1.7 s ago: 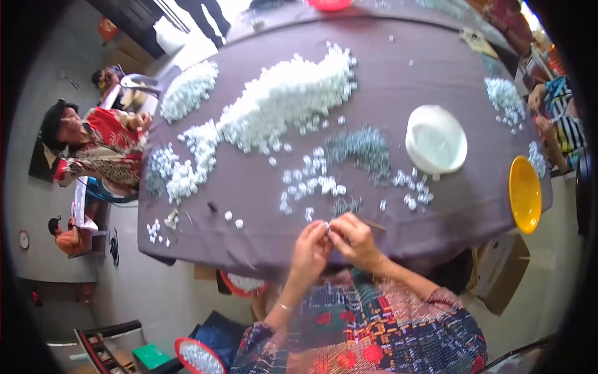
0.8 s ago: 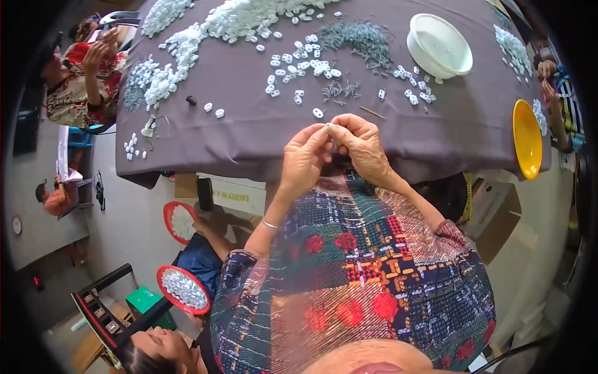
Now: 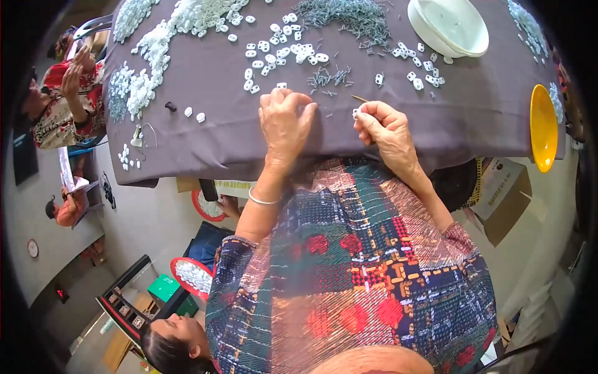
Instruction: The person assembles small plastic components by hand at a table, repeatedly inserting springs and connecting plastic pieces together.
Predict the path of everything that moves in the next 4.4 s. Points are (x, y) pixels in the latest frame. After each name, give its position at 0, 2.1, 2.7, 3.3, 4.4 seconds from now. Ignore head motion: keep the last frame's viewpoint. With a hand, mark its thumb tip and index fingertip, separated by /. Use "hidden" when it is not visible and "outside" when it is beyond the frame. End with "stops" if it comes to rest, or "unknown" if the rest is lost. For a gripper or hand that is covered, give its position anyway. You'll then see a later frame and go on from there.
small white two-hole plastic insert: (357, 113) (334, 131) (331, 134) (332, 131) (338, 117)
tiny gray metal spring: hidden (329, 134) (328, 136) (329, 134) (332, 120)
left hand: (311, 107)/(305, 103) (320, 135)/(321, 122) (324, 138)/(329, 135) (320, 135)/(327, 135) (303, 125)/(298, 122)
right hand: (360, 113)/(356, 116) (338, 131)/(336, 134) (336, 133)/(336, 136) unknown

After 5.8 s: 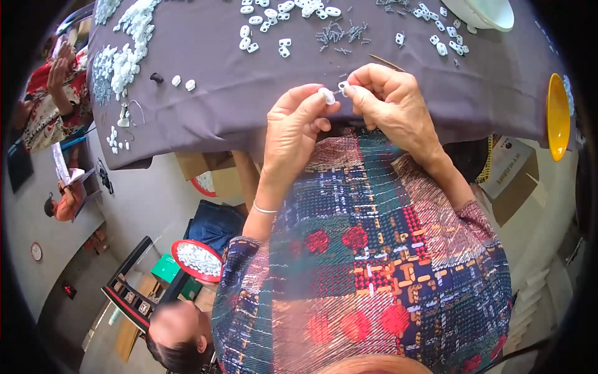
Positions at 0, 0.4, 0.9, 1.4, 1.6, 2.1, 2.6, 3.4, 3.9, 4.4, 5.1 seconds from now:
small white two-hole plastic insert: (344, 88) (344, 90) (344, 92) (344, 92) (344, 92) (343, 97) (339, 102) (337, 105) (333, 104) (323, 90) (334, 100)
white oval plastic shell: (326, 95) (328, 97) (329, 101) (330, 101) (330, 101) (331, 103) (333, 106) (333, 108) (331, 105) (321, 92) (332, 101)
left hand: (315, 97)/(317, 87) (315, 97)/(318, 89) (317, 102)/(320, 93) (318, 101)/(321, 95) (317, 101)/(320, 95) (318, 104)/(321, 96) (321, 108)/(327, 101) (323, 108)/(327, 102) (323, 103)/(325, 99) (307, 93)/(312, 89) (320, 104)/(327, 98)

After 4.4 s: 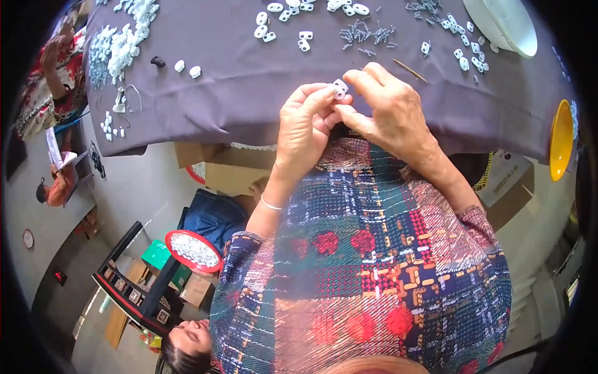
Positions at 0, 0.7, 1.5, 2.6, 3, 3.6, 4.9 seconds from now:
small white two-hole plastic insert: (341, 88) (349, 99) (344, 102) hidden hidden hidden hidden
white oval plastic shell: (338, 90) (348, 101) (342, 103) (198, 52) stops
small white two-hole plastic insert: (304, 45) (304, 45) (304, 45) (305, 42) (303, 67) hidden (321, 47)
left hand: (324, 89)/(328, 85) (335, 101)/(341, 95) (335, 100)/(341, 100) (311, 49)/(299, 41) (302, 67)/(298, 61) (323, 63)/(317, 60) (327, 51)/(320, 47)
right hand: (345, 103)/(352, 83) (351, 105)/(362, 98) (348, 112)/(358, 107) (362, 59)/(359, 53) (378, 59)/(380, 51) (369, 50)/(369, 45) (369, 38)/(367, 32)

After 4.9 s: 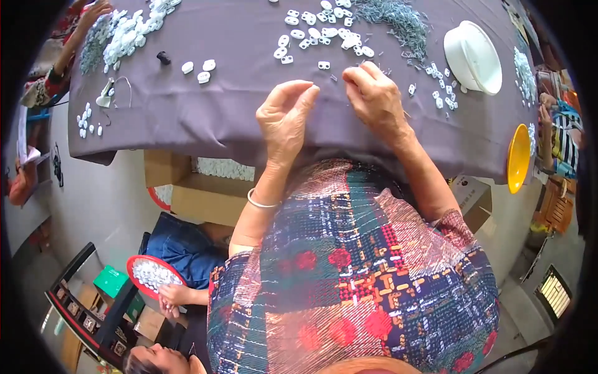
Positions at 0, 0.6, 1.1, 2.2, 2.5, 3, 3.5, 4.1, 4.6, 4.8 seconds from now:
small white two-hole plastic insert: (315, 87) (317, 89) (308, 89) (333, 118) (338, 122) (361, 108) (347, 113) (345, 119) (343, 123) (342, 125)
tiny gray metal spring: hidden hidden hidden hidden hidden (326, 93) (331, 114) (333, 121) (333, 123) (333, 126)
left hand: (315, 91)/(309, 86) (317, 95)/(312, 89) (307, 93)/(302, 89) (325, 115)/(321, 109) (329, 124)/(328, 121) (318, 95)/(317, 86) (326, 119)/(323, 109) (331, 128)/(324, 113) (332, 130)/(326, 115) (332, 132)/(327, 118)
right hand: (350, 83)/(348, 77) (360, 82)/(359, 75) (346, 85)/(349, 80) (337, 119)/(332, 120) (341, 123)/(334, 126) (363, 109)/(358, 110) (349, 115)/(345, 116) (347, 122)/(343, 123) (345, 126)/(342, 126) (345, 127)/(341, 129)

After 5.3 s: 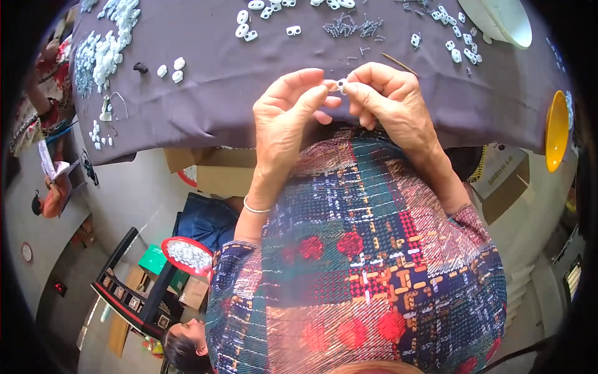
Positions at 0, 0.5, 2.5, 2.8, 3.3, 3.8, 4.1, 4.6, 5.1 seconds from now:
small white two-hole plastic insert: (342, 86) (341, 82) (341, 73) (337, 76) (341, 75) (344, 77) (346, 76) (342, 72) (341, 73)
white oval plastic shell: (242, 30) (242, 30) (242, 30) (242, 30) (242, 30) (243, 34) (260, 52) (301, 82) (301, 85)
left hand: (323, 88)/(320, 74) (332, 86)/(336, 86) (325, 80)/(330, 78) (328, 86)/(325, 81) (321, 84)/(311, 72) (249, 39)/(238, 38) (263, 51)/(258, 48) (292, 83)/(293, 75) (297, 85)/(291, 74)
right hand: (348, 85)/(345, 90) (347, 81)/(345, 86) (347, 72)/(346, 78) (341, 75)/(342, 81) (345, 74)/(343, 78) (347, 76)/(348, 80) (348, 76)/(348, 80) (345, 72)/(344, 75) (343, 71)/(343, 76)

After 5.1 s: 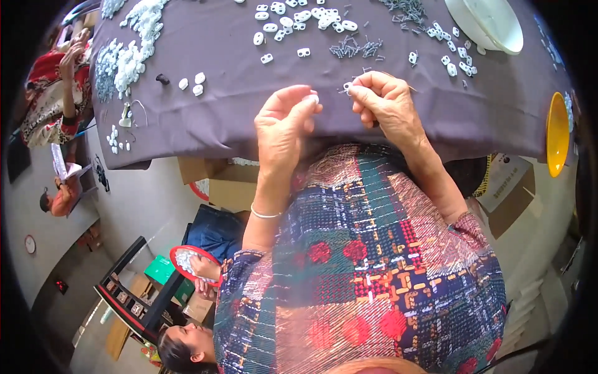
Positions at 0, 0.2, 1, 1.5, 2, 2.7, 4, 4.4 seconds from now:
small white two-hole plastic insert: (349, 88) (350, 88) (351, 88) (348, 94) (343, 97) (341, 101) (335, 106) (336, 104)
white oval plastic shell: (313, 97) (316, 94) (321, 97) (323, 100) (329, 106) hidden (330, 109) (332, 107)
tiny gray metal spring: (341, 92) (342, 92) (344, 93) (341, 99) (337, 102) (337, 106) hidden hidden
left hand: (309, 99)/(303, 89) (315, 96)/(307, 83) (322, 103)/(317, 86) (318, 103)/(319, 92) (319, 108)/(322, 96) unknown
right hand: (351, 86)/(351, 91) (351, 86)/(352, 92) (354, 86)/(353, 92) (352, 94)/(352, 98) (349, 96)/(348, 100) (346, 101)/(346, 103) (342, 105)/(341, 108) (340, 103)/(340, 108)

